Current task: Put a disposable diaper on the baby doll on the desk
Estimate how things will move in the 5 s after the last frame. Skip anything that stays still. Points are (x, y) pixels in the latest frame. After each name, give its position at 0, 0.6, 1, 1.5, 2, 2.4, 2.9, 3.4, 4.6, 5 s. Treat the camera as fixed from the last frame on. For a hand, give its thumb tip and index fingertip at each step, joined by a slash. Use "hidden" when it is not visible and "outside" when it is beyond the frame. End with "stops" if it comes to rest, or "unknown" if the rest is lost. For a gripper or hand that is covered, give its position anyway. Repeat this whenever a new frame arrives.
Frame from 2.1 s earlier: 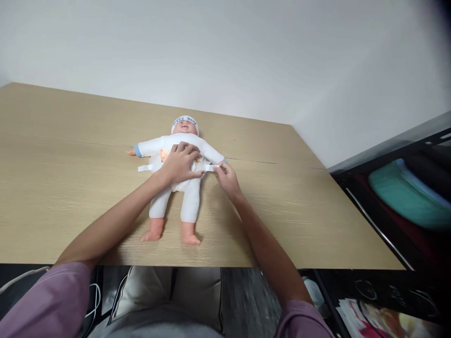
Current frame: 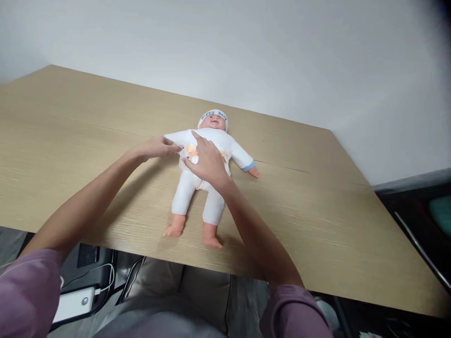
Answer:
left hand: (184, 152)/(169, 156) (171, 156)/(161, 158) (198, 149)/(191, 156) (198, 148)/(192, 151) (192, 146)/(190, 154) (201, 188)/(192, 188) (201, 185)/(195, 184) (200, 184)/(192, 178) (201, 185)/(193, 183) (200, 180)/(199, 176)
right hand: (186, 159)/(189, 132) (186, 155)/(189, 135) (188, 155)/(192, 129) (200, 149)/(195, 131) (216, 155)/(213, 146) (213, 193)/(212, 193) (208, 192)/(206, 189) (208, 192)/(213, 187) (209, 189)/(214, 192) (211, 188)/(214, 190)

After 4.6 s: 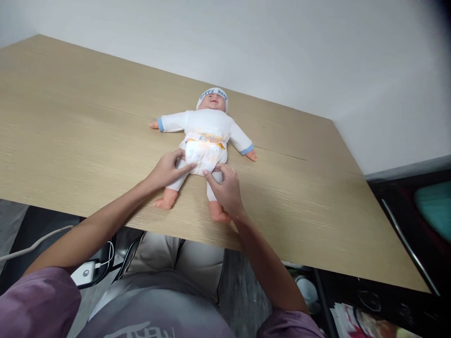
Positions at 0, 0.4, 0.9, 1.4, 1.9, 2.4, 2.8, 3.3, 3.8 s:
baby doll in white outfit: (206, 138) (206, 138) (206, 138) (206, 137) (230, 219) (190, 323) (189, 303) (189, 304) (189, 316)
white disposable diaper with orange print: (204, 154) (203, 153) (203, 154) (204, 153) (240, 245) (205, 336) (205, 311) (208, 307) outside
left hand: (197, 165)/(190, 163) (197, 159)/(196, 157) (188, 158)/(189, 158) (184, 130)/(178, 115) (180, 217)/(165, 198) (146, 331)/(136, 310) (168, 329)/(165, 284) (209, 318)/(210, 309) outside
right hand: (206, 170)/(210, 173) (208, 168)/(211, 171) (216, 173)/(216, 169) (231, 141)/(239, 134) (254, 185)/(251, 174) (210, 278)/(203, 261) (215, 275)/(211, 266) (220, 269)/(216, 265) (211, 310)/(205, 307)

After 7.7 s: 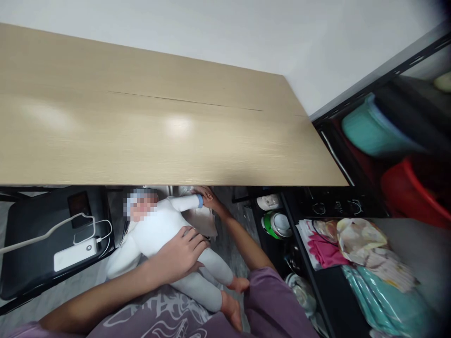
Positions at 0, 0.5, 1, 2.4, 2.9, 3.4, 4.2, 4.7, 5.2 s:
baby doll in white outfit: (171, 239) (172, 238) (170, 241) (175, 250) (178, 187) (171, 159) (169, 110) (167, 99) (166, 94)
left hand: (202, 265)/(206, 246) (202, 265)/(206, 246) (203, 265)/(204, 246) (127, 261)/(116, 239) (140, 178)/(130, 159) (137, 149)/(122, 145) (143, 100)/(129, 95) (140, 89)/(123, 80) (127, 94)/(121, 82)

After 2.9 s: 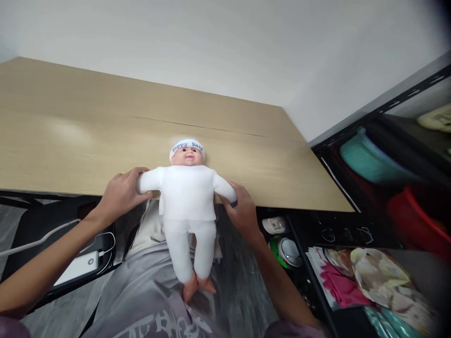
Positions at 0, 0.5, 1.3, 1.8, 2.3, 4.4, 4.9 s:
baby doll in white outfit: (188, 202) (182, 175) (181, 131) (180, 122) (180, 118) (180, 114) (180, 114)
white disposable diaper with orange print: (206, 237) (206, 237) (206, 237) (206, 237) hidden (205, 266) (179, 228)
left hand: (153, 190)/(146, 172) (153, 164)/(139, 160) (160, 123)/(149, 118) (159, 114)/(146, 106) (148, 118)/(143, 108) (206, 256)/(203, 239) (175, 239)/(166, 227)
right hand: (222, 194)/(224, 183) (215, 173)/(217, 163) (204, 130)/(210, 126) (206, 121)/(213, 115) (207, 123)/(212, 115) (214, 252)/(217, 241) (186, 234)/(193, 226)

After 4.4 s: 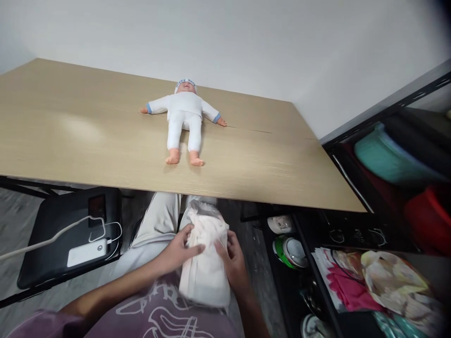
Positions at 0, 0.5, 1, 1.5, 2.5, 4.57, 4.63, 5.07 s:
baby doll in white outfit: (185, 110) (185, 110) (185, 110) (185, 110) (184, 106) (186, 93) stops
white disposable diaper with orange print: (206, 258) (181, 221) (181, 216) (184, 207) (183, 192) (186, 147) stops
left hand: (206, 246)/(205, 231) (176, 227)/(168, 217) (177, 218)/(171, 211) (163, 215)/(162, 215) (194, 142)/(205, 140) (199, 93)/(202, 83) stops
right hand: (214, 243)/(218, 234) (187, 224)/(194, 217) (188, 198)/(193, 183) (169, 185)/(175, 167) (169, 182)/(175, 163) (185, 122)/(189, 113) (184, 123)/(188, 112) unknown

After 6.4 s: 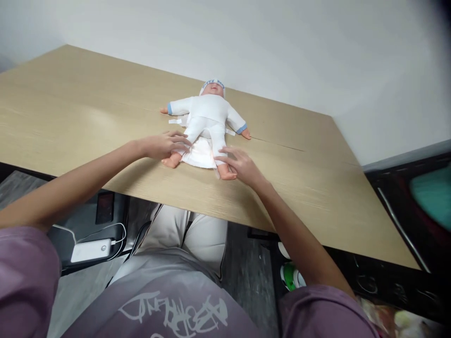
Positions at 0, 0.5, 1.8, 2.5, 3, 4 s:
white disposable diaper with orange print: (200, 150) (201, 148) (205, 133) (202, 139) (205, 135) (204, 133)
left hand: (172, 155)/(188, 154) (187, 159)/(190, 156) (200, 110)/(196, 111) (226, 138)/(225, 129) (224, 141)/(228, 122) (205, 112)/(196, 118)
right hand: (230, 163)/(216, 160) (212, 168)/(209, 162) (225, 122)/(225, 128) (229, 147)/(236, 151) (230, 123)/(233, 134) (219, 139)/(218, 123)

